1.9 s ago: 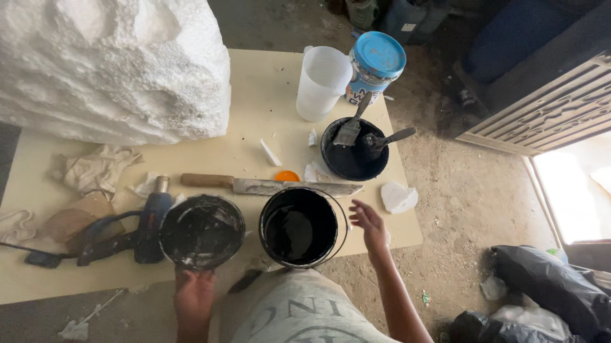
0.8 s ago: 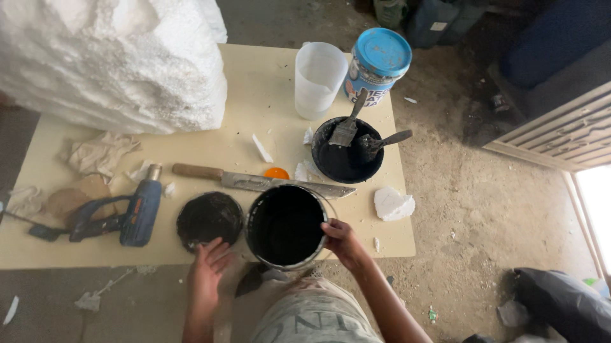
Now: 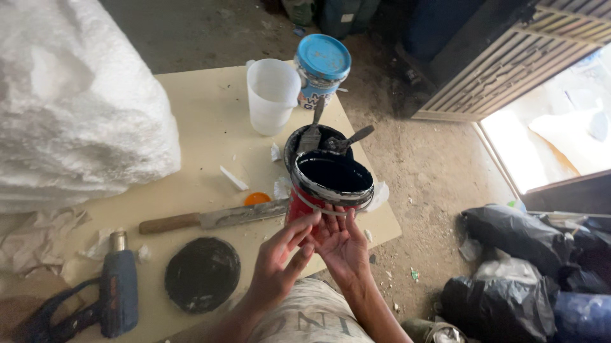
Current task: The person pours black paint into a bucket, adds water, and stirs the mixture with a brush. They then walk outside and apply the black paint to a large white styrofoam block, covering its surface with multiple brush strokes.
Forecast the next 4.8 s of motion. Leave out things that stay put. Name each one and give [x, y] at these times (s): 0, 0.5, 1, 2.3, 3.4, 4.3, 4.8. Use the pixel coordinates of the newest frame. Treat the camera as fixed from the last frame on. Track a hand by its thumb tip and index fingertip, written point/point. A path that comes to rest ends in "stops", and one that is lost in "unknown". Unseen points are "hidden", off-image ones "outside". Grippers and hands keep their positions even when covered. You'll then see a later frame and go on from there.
red can of black paint: [327, 191] [307, 189] [327, 185] [294, 162] [304, 159] [299, 166] [279, 182]
left hand: [306, 249]/[310, 221] [279, 222]/[292, 214] [294, 212]/[300, 203] [342, 140]/[326, 139] [354, 144]/[340, 138] [337, 150]/[325, 147] [271, 184]/[266, 181]
right hand: [349, 211]/[332, 205] [337, 216]/[312, 209] [347, 228]/[314, 222] [309, 175]/[281, 183] [317, 174]/[290, 177] [320, 174]/[287, 179] [307, 196]/[287, 202]

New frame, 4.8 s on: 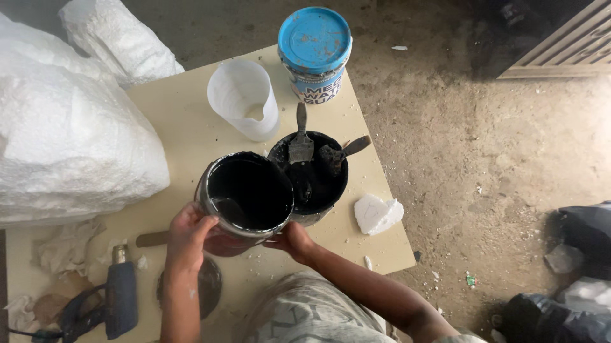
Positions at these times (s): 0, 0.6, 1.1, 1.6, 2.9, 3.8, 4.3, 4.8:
red can of black paint: [244, 202] [222, 200] [213, 203] [210, 198] [163, 341] outside outside outside
round black paint can lid: [193, 287] [193, 287] [193, 287] [193, 287] hidden [174, 293] [172, 305] [98, 282]
paint-stained flat brush: [302, 139] [296, 139] [314, 134] [330, 161] [294, 132] stops
left hand: [215, 217]/[211, 212] [202, 228]/[197, 220] [197, 234]/[193, 218] [189, 235]/[184, 218] outside outside outside outside
right hand: [279, 216]/[260, 220] [290, 129]/[304, 109] [329, 129]/[345, 122] [361, 156]/[368, 151] [295, 109]/[311, 85] [172, 261]/[192, 256] [180, 265]/[185, 269] [176, 288]/[164, 287]

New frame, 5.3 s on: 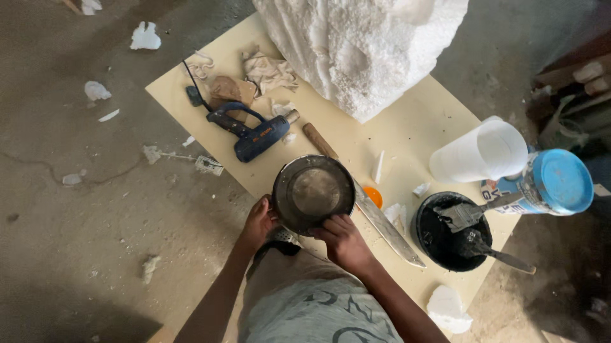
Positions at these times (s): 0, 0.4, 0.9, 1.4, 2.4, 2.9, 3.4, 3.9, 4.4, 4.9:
red can of black paint: [310, 200] [308, 200] [299, 207] [153, 237] outside outside outside hidden hidden hidden
round black paint can lid: [314, 194] [311, 195] [298, 206] [149, 232] outside outside outside hidden hidden hidden
left hand: [265, 197]/[278, 200] [289, 207]/[284, 199] [277, 226]/[267, 181] [132, 256]/[122, 262] outside outside outside [125, 217]/[139, 214] [223, 233]/[232, 237] [367, 219]/[372, 212]
right hand: [327, 238]/[315, 233] [346, 172]/[352, 164] [349, 152]/[344, 154] [185, 168]/[188, 169] outside outside outside outside outside outside/[381, 334]

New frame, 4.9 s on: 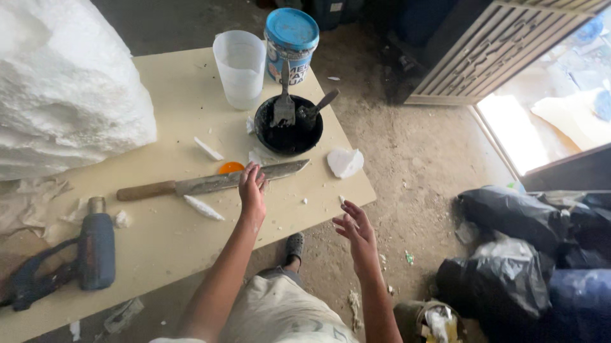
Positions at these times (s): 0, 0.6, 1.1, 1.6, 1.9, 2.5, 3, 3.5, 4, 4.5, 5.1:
translucent plastic pitcher: [240, 69] [237, 68] [208, 44] [280, 102] [325, 120] [345, 133] [345, 138] [347, 139] [346, 141] [346, 139] [347, 136]
left hand: [254, 164]/[253, 157] [230, 62]/[221, 54] [189, 50]/[187, 34] [252, 76]/[265, 63] [314, 86]/[321, 75] [216, 139]/[220, 136] [200, 170]/[204, 164] [197, 177]/[200, 172] [196, 178]/[199, 173] [194, 175]/[198, 171] [193, 181]/[197, 176]
right hand: [346, 217]/[346, 203] [372, 166]/[367, 163] [348, 118]/[340, 111] [335, 64]/[314, 62] [379, 98]/[373, 110] [373, 117]/[380, 124] [364, 123]/[375, 125] [361, 122]/[373, 123] [359, 122]/[371, 121] [359, 119]/[372, 118] [364, 117]/[372, 118]

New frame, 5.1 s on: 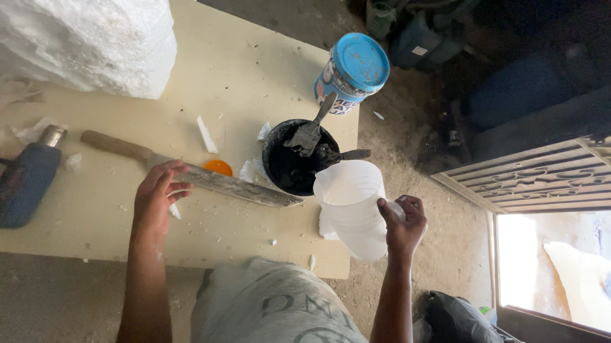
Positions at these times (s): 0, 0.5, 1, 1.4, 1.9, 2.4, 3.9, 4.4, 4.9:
black mixing bucket: [300, 157] [300, 157] [300, 157] [300, 157] [300, 157] [301, 156] [484, 307] outside [573, 315]
paint-stained flat brush: [313, 129] [313, 129] [313, 129] [313, 129] [313, 129] [309, 133] [454, 239] [519, 297] [596, 319]
paint-caked dark brush: [339, 156] [339, 156] [339, 156] [339, 156] [339, 156] [337, 158] [506, 307] outside [583, 314]
translucent plastic pitcher: [353, 206] [376, 192] [298, 88] [240, 60] [231, 80] [231, 80] [231, 80] hidden hidden
left hand: [169, 171]/[178, 164] [163, 175]/[173, 167] [182, 193]/[191, 186] [168, 226]/[178, 218] [219, 187]/[228, 179] [270, 145]/[270, 141] [394, 277]/[389, 236] [462, 329]/[453, 280] [483, 290]/[473, 257]
right hand: [380, 201]/[388, 205] [423, 220]/[420, 214] [349, 106]/[348, 94] [270, 66]/[265, 63] [305, 136]/[315, 129] [332, 166]/[329, 160] [522, 307]/[514, 300] outside [585, 317]/[596, 317]

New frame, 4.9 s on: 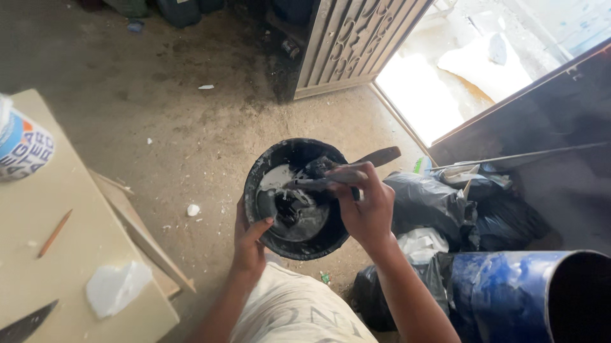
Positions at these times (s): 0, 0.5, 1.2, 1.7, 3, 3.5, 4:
black mixing bucket: [300, 199] [321, 117] [375, 69] [411, 49] [493, 23] [501, 10] [515, 6]
paint-stained flat brush: [323, 182] [349, 112] [405, 57] [424, 12] outside outside outside
paint-caked dark brush: [350, 167] [362, 85] [418, 37] [455, 21] [539, 5] outside outside
left hand: [269, 221]/[254, 188] [290, 123]/[282, 105] [353, 68]/[344, 59] [389, 43]/[382, 37] [480, 9]/[474, 10] outside outside
right hand: [334, 178]/[337, 172] [369, 127]/[370, 119] [412, 75]/[411, 67] [428, 34]/[429, 27] [520, 0]/outside [532, 4]/outside outside

